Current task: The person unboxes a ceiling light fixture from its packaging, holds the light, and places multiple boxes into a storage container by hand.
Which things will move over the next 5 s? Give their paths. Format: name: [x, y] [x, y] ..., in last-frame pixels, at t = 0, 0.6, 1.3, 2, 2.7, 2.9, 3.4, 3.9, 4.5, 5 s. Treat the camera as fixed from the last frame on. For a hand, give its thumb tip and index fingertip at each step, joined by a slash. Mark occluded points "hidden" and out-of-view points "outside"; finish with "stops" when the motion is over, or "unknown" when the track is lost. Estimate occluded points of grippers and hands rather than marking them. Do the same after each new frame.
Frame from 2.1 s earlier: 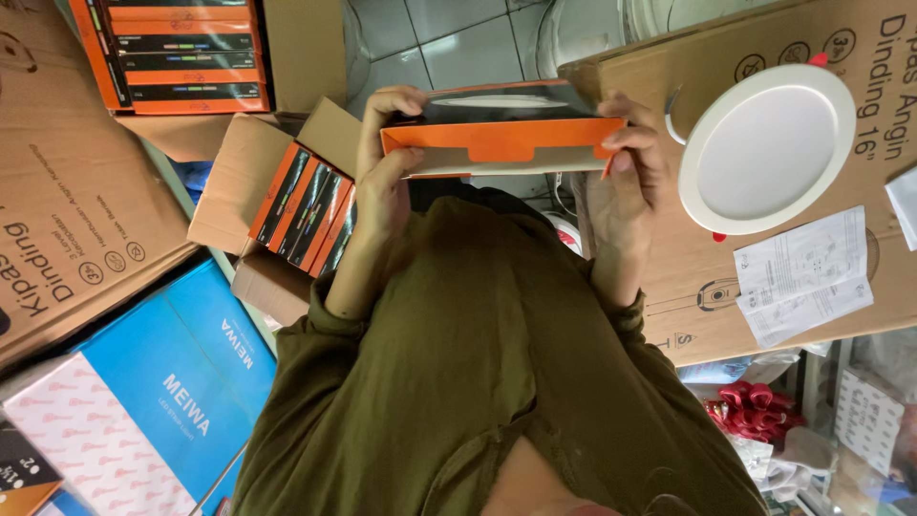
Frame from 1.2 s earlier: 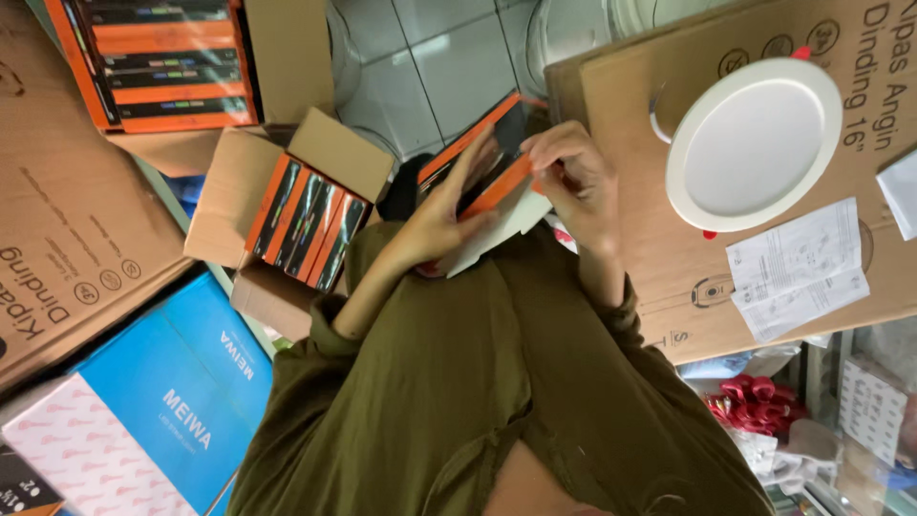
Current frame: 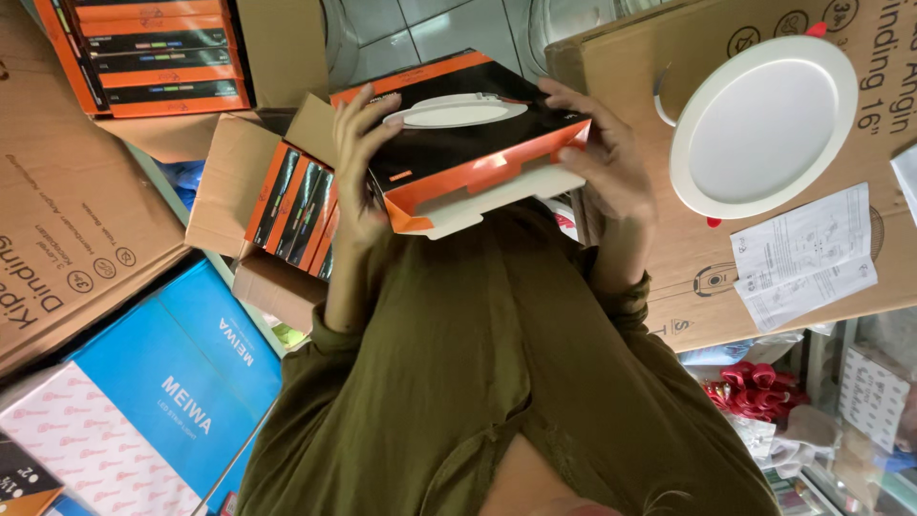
black and orange LED downlight box: [461, 136] [446, 138] [416, 146] [439, 122] [466, 121] [460, 118] [462, 112] [463, 107] [453, 111] [468, 154]
left hand: [392, 197]/[401, 119] [387, 177]/[395, 143] [335, 126]/[352, 120] [388, 181]/[365, 119] [411, 166]/[397, 112] [427, 187]/[410, 130] [398, 156]/[402, 119] [392, 115]/[343, 39] [395, 151]/[339, 57] [395, 182]/[416, 121]
right hand: [557, 155]/[553, 103] [535, 153]/[523, 105] [494, 163]/[474, 141] [519, 161]/[530, 124] [544, 147]/[566, 124] [529, 168]/[556, 130] [511, 187]/[553, 127] [506, 187]/[541, 165] [514, 177]/[525, 132] [534, 136]/[548, 117]

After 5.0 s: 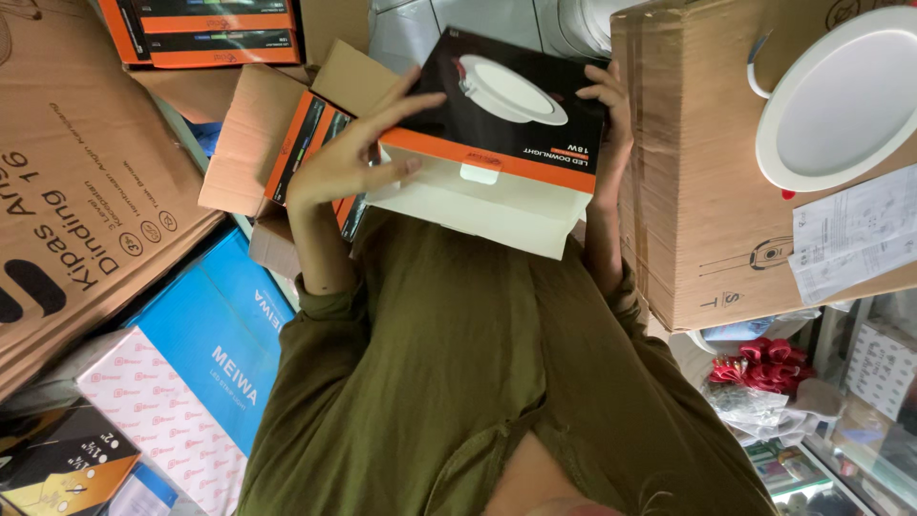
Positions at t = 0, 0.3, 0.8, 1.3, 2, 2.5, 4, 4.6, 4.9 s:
black and orange LED downlight box: [494, 136] [530, 151] [565, 148] [446, 142] [403, 158] outside outside outside outside
left hand: [416, 169]/[439, 101] [408, 200]/[441, 134] [490, 178]/[521, 144] [370, 174]/[343, 122] [311, 166]/[282, 90] [390, 18]/outside outside outside outside
right hand: [566, 115]/[582, 92] [580, 129]/[594, 99] [589, 128]/[572, 100] [585, 172]/[577, 66] [533, 214]/[476, 110] outside outside outside outside

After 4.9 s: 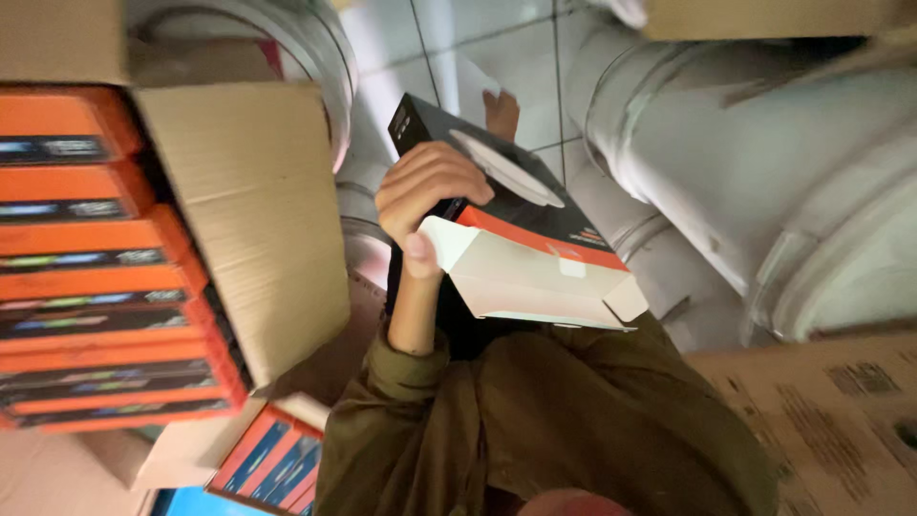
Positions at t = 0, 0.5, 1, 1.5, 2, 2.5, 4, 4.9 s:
black and orange LED downlight box: [509, 222] [522, 355] [533, 511] outside outside outside outside outside
thin white packing sheet: [480, 89] [610, 124] outside outside outside outside outside hidden
left hand: [419, 241]/[478, 194] [338, 398]/[421, 300] outside/[435, 451] outside/[507, 506] outside outside outside outside
right hand: [508, 89]/[523, 99] [648, 138]/[659, 124] outside outside outside outside outside outside

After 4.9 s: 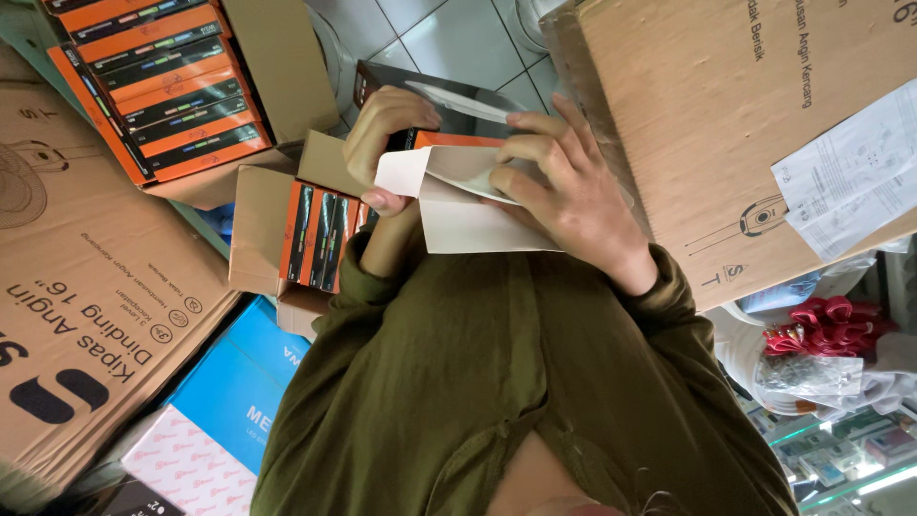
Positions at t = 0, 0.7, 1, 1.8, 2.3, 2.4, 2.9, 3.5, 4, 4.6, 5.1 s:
black and orange LED downlight box: [458, 151] [494, 143] [536, 157] [564, 149] [568, 121] [567, 121] [579, 114] [566, 115] [574, 109] [582, 113] [572, 112]
round white ceiling light: [480, 172] [481, 138] [508, 150] [558, 180] hidden hidden hidden hidden hidden hidden hidden
left hand: [370, 206]/[426, 124] [309, 149]/[415, 98] [442, 160]/[460, 131] [379, 216]/[472, 105] [442, 123]/[467, 110] [440, 110]/[461, 111] [511, 148]/[489, 146] [503, 134]/[477, 147] [518, 138]/[499, 131] [525, 159]/[514, 149] [467, 165]/[503, 169]
right hand: [496, 197]/[502, 182] [642, 156]/[581, 100] [629, 159]/[594, 125] [728, 266]/[684, 175] [736, 181]/[690, 155] [708, 173]/[688, 149] [694, 180]/[696, 163] [678, 159]/[672, 156] [615, 182]/[624, 140] [619, 200]/[632, 155] [618, 224]/[618, 192]

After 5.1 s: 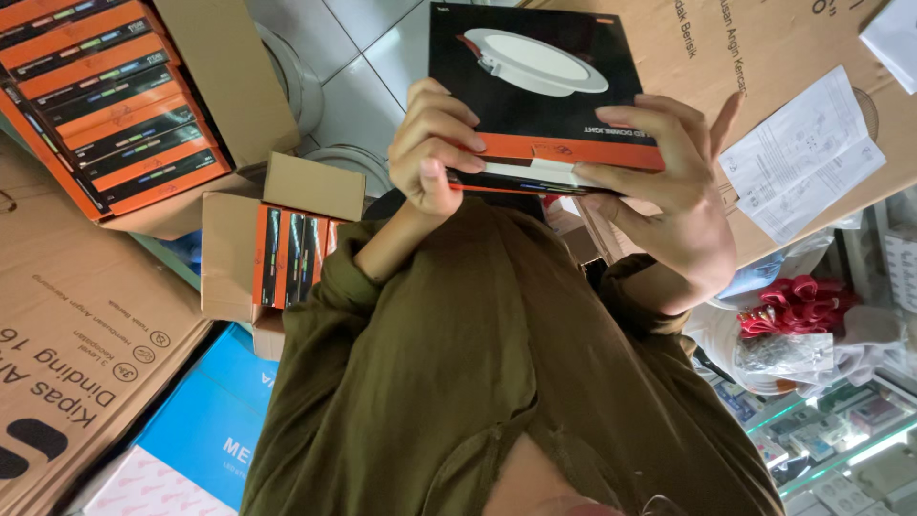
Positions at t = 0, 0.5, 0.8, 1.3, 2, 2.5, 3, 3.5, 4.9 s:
black and orange LED downlight box: [537, 97] [456, 113] [468, 148] [451, 114] [467, 122] [473, 124] [467, 130] [454, 124] [452, 119]
left hand: [433, 160]/[472, 161] [379, 117]/[417, 142] [395, 111]/[432, 145] [388, 168]/[385, 166] [411, 157]/[358, 133] [407, 129]/[361, 122] [355, 139]/[328, 138] [328, 168]/[302, 165] [406, 208]/[354, 181]
right hand: [592, 208]/[590, 176] [547, 279]/[524, 150] [500, 263]/[501, 157] [543, 185]/[571, 163] [550, 172]/[580, 161] [544, 178]/[587, 122] [542, 194]/[579, 169] [535, 191]/[553, 207] [538, 173]/[575, 158]

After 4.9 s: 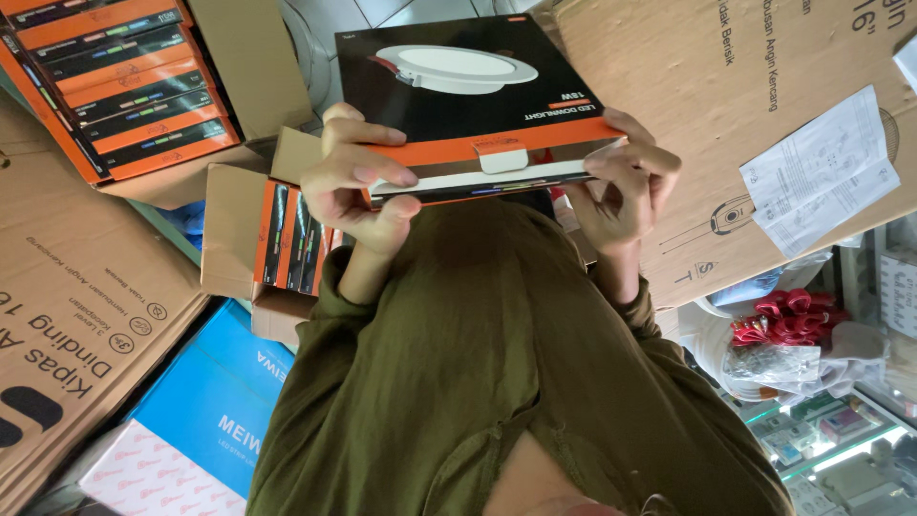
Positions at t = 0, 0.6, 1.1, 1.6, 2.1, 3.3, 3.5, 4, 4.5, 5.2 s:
black and orange LED downlight box: [470, 109] [477, 114] [480, 116] [425, 146] [435, 169] [399, 131] [358, 87] outside outside outside
left hand: [418, 201]/[365, 170] [398, 139]/[371, 146] [412, 197]/[378, 147] [373, 207]/[384, 170] [386, 197]/[415, 165] [332, 105]/[370, 94] [270, 36]/[322, 34] outside outside outside
right hand: [551, 170]/[593, 158] [547, 180]/[586, 138] [559, 149]/[590, 125] [494, 227]/[507, 192] [479, 208]/[492, 200] [462, 185]/[472, 132] [428, 153]/[435, 92] [239, 50]/outside outside outside

